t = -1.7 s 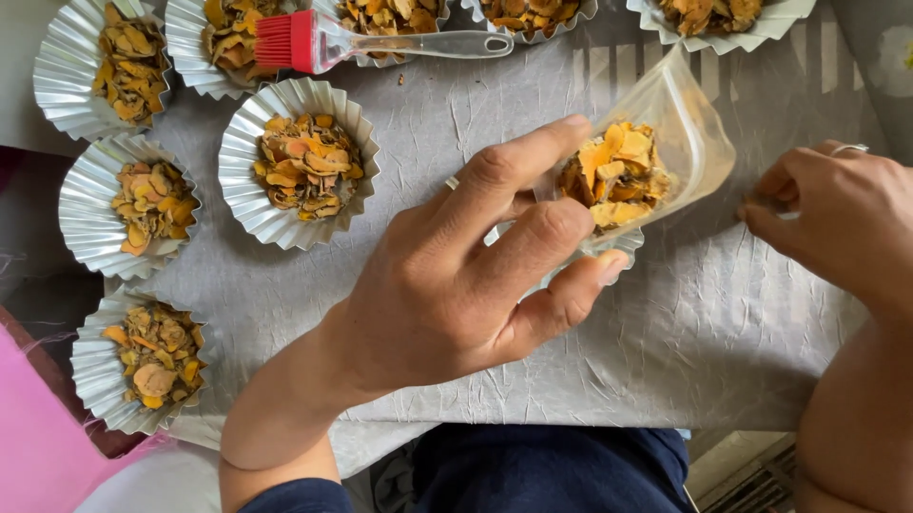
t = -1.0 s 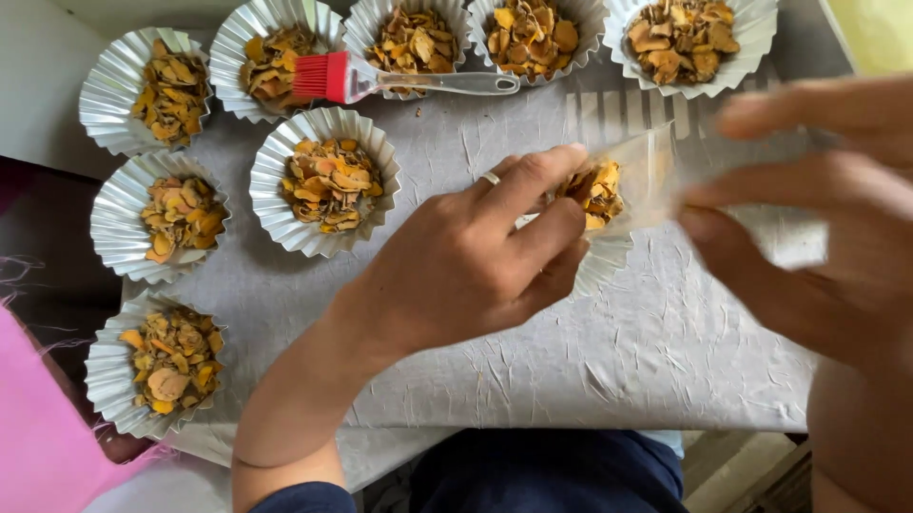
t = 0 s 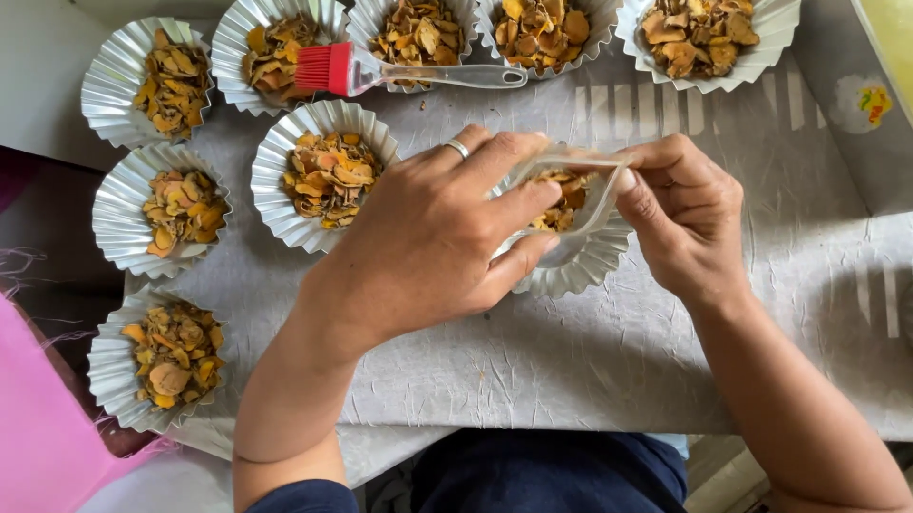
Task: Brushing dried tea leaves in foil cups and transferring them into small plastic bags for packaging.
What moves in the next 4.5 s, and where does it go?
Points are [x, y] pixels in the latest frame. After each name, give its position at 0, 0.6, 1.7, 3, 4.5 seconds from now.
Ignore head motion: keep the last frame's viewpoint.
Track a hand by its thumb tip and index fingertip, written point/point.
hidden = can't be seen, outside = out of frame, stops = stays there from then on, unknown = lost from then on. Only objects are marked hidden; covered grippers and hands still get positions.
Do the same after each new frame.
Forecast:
clear zip bag of dried slices: [568, 197] [593, 196] [541, 200] [564, 200] [600, 203]
left hand: [551, 237]/[546, 189] [571, 210]/[587, 181] [564, 157]/[558, 157] [549, 143]/[538, 164] [562, 161]/[554, 181]
right hand: [618, 182]/[611, 173] [641, 185]/[625, 158] [583, 156]/[570, 136] [615, 130]/[596, 130] [627, 153]/[626, 144]

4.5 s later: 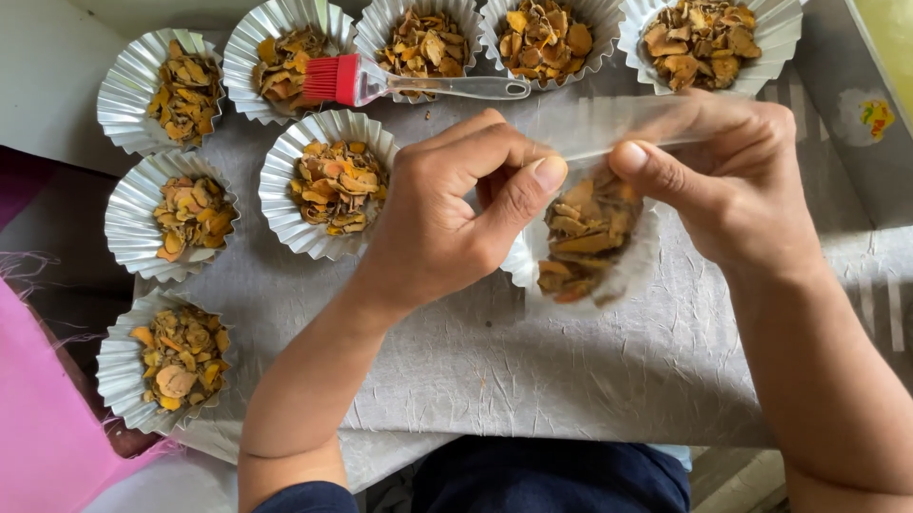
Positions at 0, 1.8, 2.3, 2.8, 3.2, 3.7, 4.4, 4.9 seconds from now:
wide fluted foil cup: [585, 242] [586, 224] [581, 220] [581, 220] [599, 201] [667, 176] stops
fluted foil cup of dried slices: [332, 184] [332, 184] [332, 184] [332, 184] [333, 186] [486, 183] [499, 180] [499, 180]
left hand: [558, 173]/[551, 192] [527, 252]/[505, 232] [512, 291]/[505, 263] [456, 223]/[440, 213] [357, 256]/[370, 243] [479, 252]/[490, 273] [392, 125]/[391, 95] [386, 82]/[375, 80]

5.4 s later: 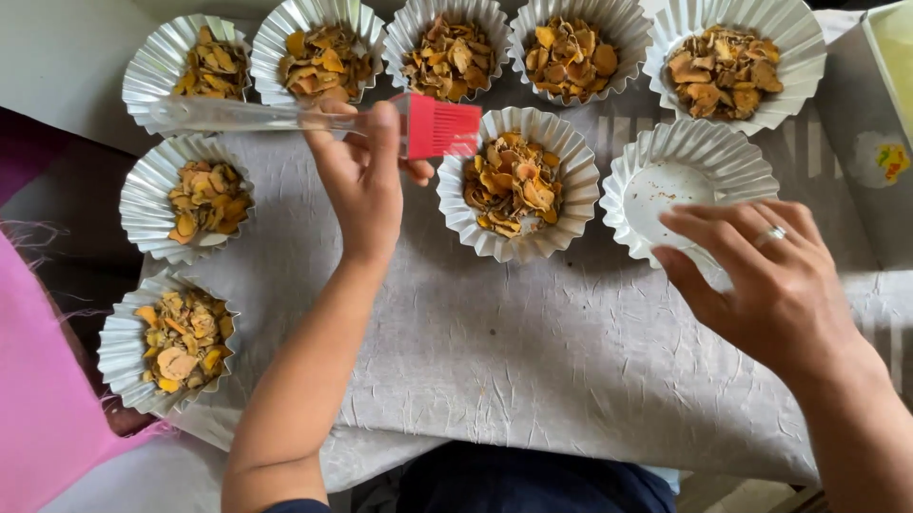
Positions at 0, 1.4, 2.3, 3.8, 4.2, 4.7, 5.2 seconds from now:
red silicone brush with clear handle: [335, 120] [400, 219] [407, 220] [426, 237] [422, 236] [418, 254] [452, 273]
small brown dried slice: hidden [539, 168] [656, 216] [656, 216] hidden hidden hidden
left hand: [386, 118]/[360, 117] [469, 188]/[458, 148] [468, 175]/[460, 140] [489, 193]/[482, 160] [485, 189]/[484, 160] [481, 205]/[475, 171] [503, 221]/[503, 196]
right hand: [652, 251]/[662, 218] [556, 169]/[551, 156] [672, 181]/[665, 158] [629, 175]/[626, 150] [534, 231]/[552, 220] [554, 206]/[550, 188] [557, 191]/[554, 175]

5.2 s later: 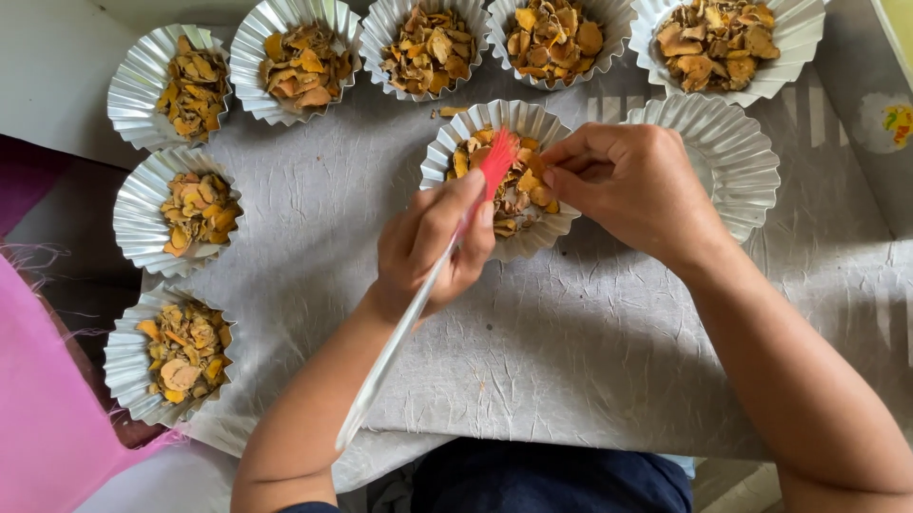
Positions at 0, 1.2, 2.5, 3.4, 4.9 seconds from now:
red silicone brush with clear handle: [439, 271] [417, 247] [401, 217] [399, 205] [416, 235]
narrow yellow dried slice: [538, 168] hidden [687, 158] stops
broad yellow dried slice: hidden [527, 187] [709, 184] stops
left hand: [491, 214]/[487, 188] [476, 195]/[463, 162] [456, 171]/[440, 134] [461, 171]/[450, 137] [473, 189]/[469, 155]
right hand: [545, 179]/[542, 163] [546, 188]/[551, 179] [531, 197]/[534, 168] [530, 163]/[538, 150] [560, 197]/[538, 165]

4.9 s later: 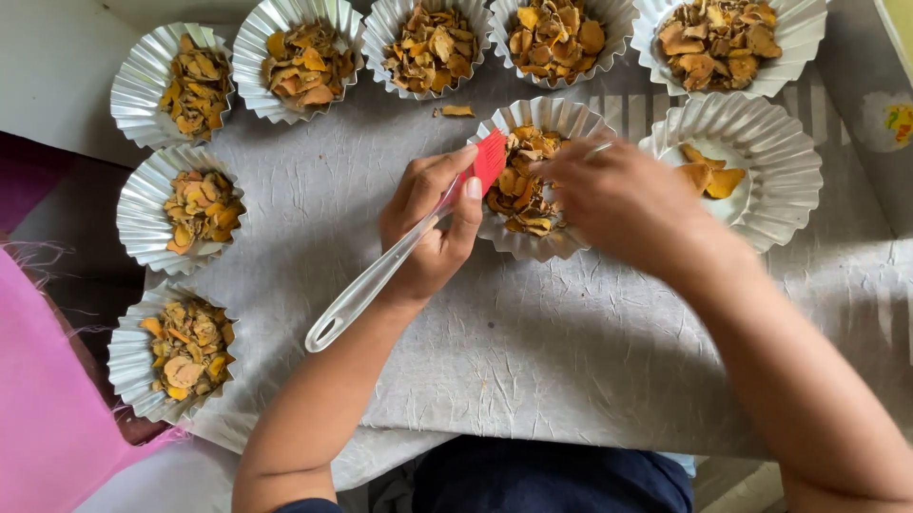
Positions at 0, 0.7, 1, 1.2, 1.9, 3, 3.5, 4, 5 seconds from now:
red silicone brush with clear handle: [417, 232] [445, 263] [430, 259] [419, 251] [424, 253] [419, 248] [419, 247] [420, 244] [468, 257]
round orange dried slice: hidden [547, 160] [544, 161] [546, 153] [687, 178] stops
left hand: [473, 187]/[468, 153] [503, 218]/[503, 182] [492, 213]/[489, 178] [484, 211]/[480, 176] [488, 206]/[486, 173] [478, 194]/[483, 164] [479, 193]/[481, 164] [478, 194]/[483, 164] [515, 210]/[494, 172]
right hand: [559, 195]/[537, 162] [545, 189]/[537, 158] [545, 185]/[540, 159] [552, 173]/[549, 149] [701, 153]/[694, 139] [538, 190]/[538, 172] [541, 180]/[550, 180] [539, 192]/[545, 177] [534, 162]/[539, 130]

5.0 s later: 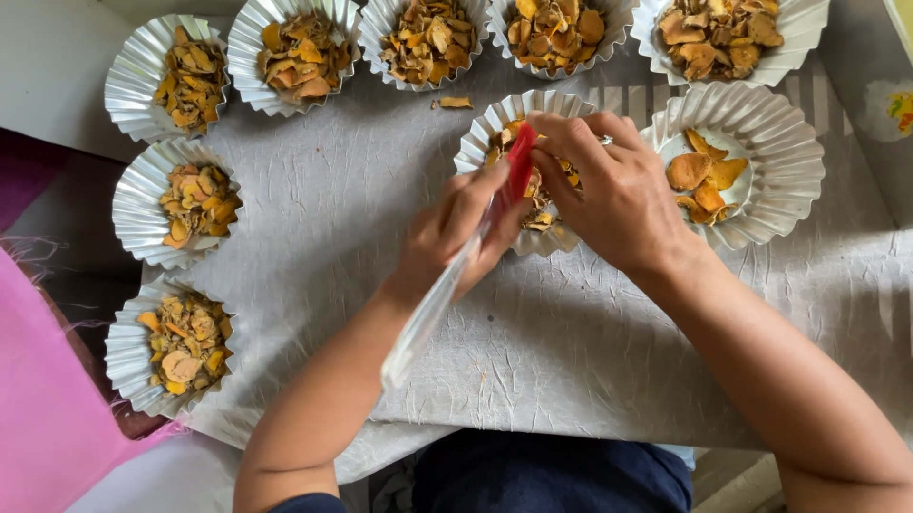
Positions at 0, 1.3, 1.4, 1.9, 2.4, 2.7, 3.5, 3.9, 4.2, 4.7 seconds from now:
red silicone brush with clear handle: [468, 249] [464, 252] [454, 229] [403, 210] [405, 215] [408, 217] [425, 232] [422, 230] [422, 230] [413, 232]
round orange dried slice: [539, 143] [550, 137] [544, 149] [660, 131] [687, 166] [687, 166] hidden hidden hidden hidden
small dried slice: hidden hidden hidden hidden hidden hidden [556, 152] [630, 143] hidden hidden
left hand: [516, 202]/[494, 162] [521, 215]/[506, 171] [509, 198]/[497, 165] [473, 177]/[459, 140] [473, 177]/[459, 140] [474, 177]/[465, 143] [490, 200]/[482, 165] [490, 195]/[483, 158] [492, 192]/[482, 155] [478, 187]/[471, 152]
right hand: [535, 153]/[540, 121] [560, 152]/[545, 132] [563, 152]/[550, 132] [681, 113]/[667, 111] [542, 215]/[529, 182] [550, 204]/[546, 197] [566, 155]/[561, 150] [644, 141]/[639, 135] [667, 160]/[678, 125] [543, 215]/[526, 197]

